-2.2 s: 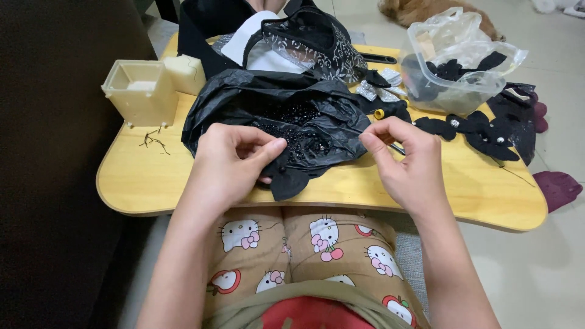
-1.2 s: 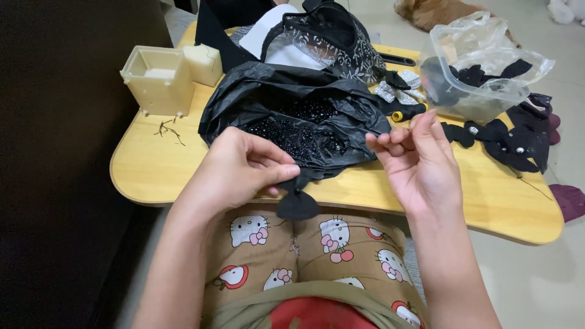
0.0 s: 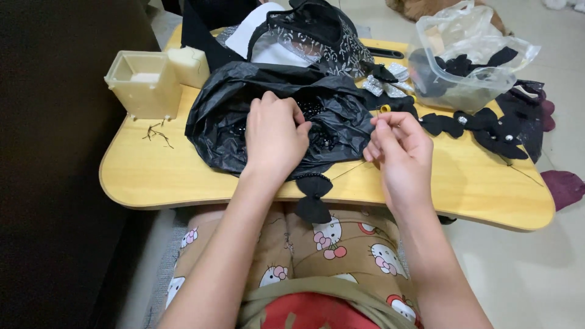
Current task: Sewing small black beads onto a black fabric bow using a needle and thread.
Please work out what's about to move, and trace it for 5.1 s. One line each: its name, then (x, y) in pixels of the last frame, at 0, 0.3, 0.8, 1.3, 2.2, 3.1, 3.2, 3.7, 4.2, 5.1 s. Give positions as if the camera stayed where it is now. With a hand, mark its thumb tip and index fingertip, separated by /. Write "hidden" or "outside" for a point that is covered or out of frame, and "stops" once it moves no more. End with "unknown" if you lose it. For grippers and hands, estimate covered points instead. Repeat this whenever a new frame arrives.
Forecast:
sewing needle with black thread: (376, 115) (374, 115) (373, 115) (370, 118) (372, 122) (358, 123) (353, 124) (300, 139) (295, 144) (291, 148)
left hand: (304, 128)/(298, 127) (303, 127)/(300, 127) (298, 117)/(299, 112) (313, 139)/(339, 111) (198, 91)/(229, 86) (283, 144)/(295, 137) (289, 149)/(294, 139) (293, 138)/(295, 125) (291, 138)/(292, 127) (286, 143)/(287, 128)
right hand: (380, 121)/(371, 121) (378, 122)/(368, 120) (376, 122)/(367, 119) (376, 122)/(367, 120) (377, 131)/(372, 129) (365, 127)/(358, 124) (361, 127)/(354, 124) (303, 146)/(298, 142) (303, 149)/(297, 142) (302, 155)/(294, 147)

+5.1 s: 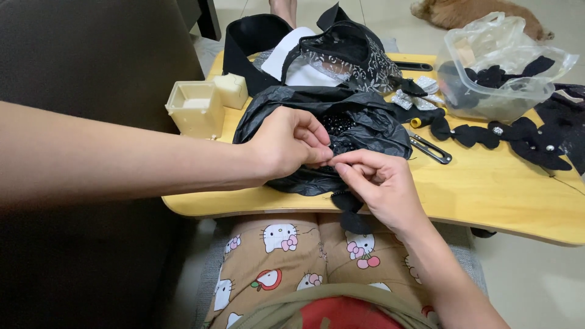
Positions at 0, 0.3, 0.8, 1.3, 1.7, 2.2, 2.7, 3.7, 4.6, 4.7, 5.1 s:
left hand: (324, 157)/(324, 143) (325, 160)/(322, 144) (323, 163)/(323, 147) (324, 158)/(322, 145) (326, 153)/(323, 143) (326, 152)/(323, 144) (324, 158)/(321, 146) (326, 156)/(327, 147) (327, 161)/(329, 164) (326, 162)/(330, 168) (268, 195)/(259, 192)

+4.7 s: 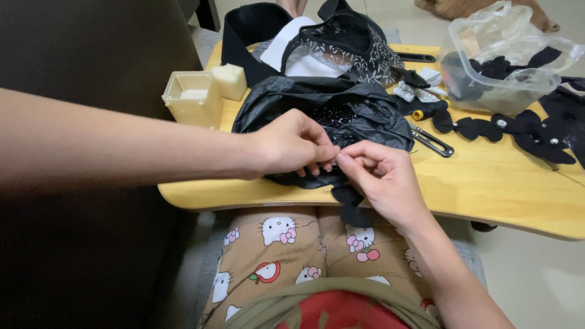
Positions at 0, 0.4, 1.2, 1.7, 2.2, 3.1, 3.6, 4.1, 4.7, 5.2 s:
left hand: (328, 157)/(332, 162) (269, 189)/(261, 186) (281, 191)/(274, 189) (260, 163)/(253, 159) (229, 177)/(220, 176) (267, 180)/(257, 177) (279, 166)/(271, 161) (289, 188)/(282, 183) (275, 167)/(265, 162) (300, 178)/(293, 176)

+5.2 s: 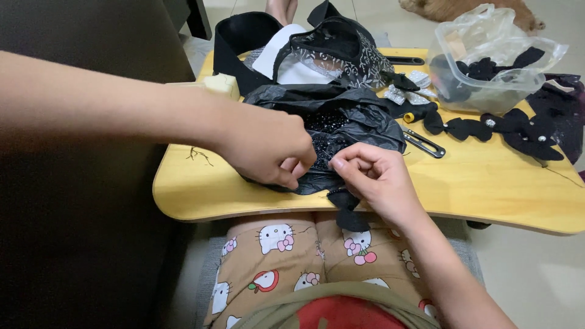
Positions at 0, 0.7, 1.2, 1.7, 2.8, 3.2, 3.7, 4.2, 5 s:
black fabric bow: (347, 209) (347, 209) (347, 209) (347, 209) (347, 209) (349, 222) (369, 224) stops
sewing needle with black thread: (329, 163) (330, 163) (330, 163) (331, 162) (329, 162) (389, 124) (381, 132) (377, 136) (374, 135)
left hand: (292, 186)/(285, 184) (281, 177)/(273, 174) (271, 162)/(265, 158) (273, 171)/(267, 168) (280, 172)/(270, 166) (290, 150)/(286, 147) (292, 130)/(291, 130) (307, 112)/(306, 110) (316, 133)/(317, 132)
right hand: (339, 162)/(334, 164) (340, 163)/(334, 163) (340, 164)/(334, 165) (341, 162)/(336, 164) (338, 165)/(333, 168) (389, 135)/(381, 136) (383, 141)/(375, 139) (379, 143)/(372, 143) (374, 146)/(368, 144)

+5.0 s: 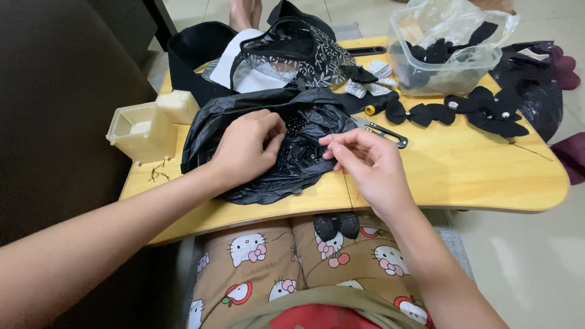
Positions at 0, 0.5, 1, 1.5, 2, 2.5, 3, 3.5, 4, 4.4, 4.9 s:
sewing needle with black thread: (331, 135) (331, 139) (332, 140) (332, 142) (335, 141) (326, 140) (317, 146) (346, 129) (341, 129) (343, 127) (350, 126)
left hand: (278, 138)/(279, 138) (288, 149)/(289, 145) (270, 143)/(272, 136) (305, 156)/(306, 147) (250, 144)/(255, 143) (271, 154)/(266, 147) (263, 155)/(263, 150) (257, 152)/(258, 147) (256, 152)/(257, 146) (301, 149)/(293, 144) (318, 145)/(311, 142)
right hand: (333, 146)/(326, 145) (334, 148)/(329, 149) (335, 148)/(331, 149) (336, 149)/(328, 154) (340, 149)/(332, 154) (332, 145)/(325, 153) (324, 151)/(317, 153) (352, 134)/(340, 140) (348, 135)/(338, 138) (350, 134)/(341, 135) (354, 134)/(343, 137)

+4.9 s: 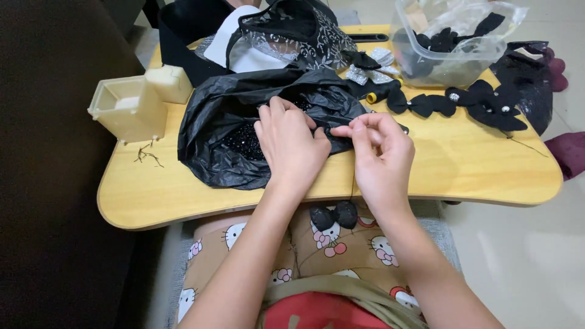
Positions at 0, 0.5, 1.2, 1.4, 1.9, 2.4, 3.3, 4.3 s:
black fabric bow: (334, 216) (329, 216) (322, 221) (327, 220) (330, 219) (319, 225) stops
sewing needle with black thread: (355, 117) (334, 118) (307, 126) (316, 121) (320, 121) (291, 137) (291, 137) (303, 131)
left hand: (317, 135)/(310, 132) (298, 120)/(294, 118) (242, 121)/(261, 118) (248, 124)/(262, 125) (265, 136)/(267, 119) (267, 121)/(292, 109) (273, 116)/(304, 107) (296, 126)/(309, 131)
right hand: (358, 125)/(346, 128) (341, 126)/(327, 128) (315, 141)/(299, 138) (323, 135)/(309, 132) (329, 137)/(314, 134) (300, 146)/(286, 148) (302, 148)/(286, 148) (306, 132)/(306, 122)

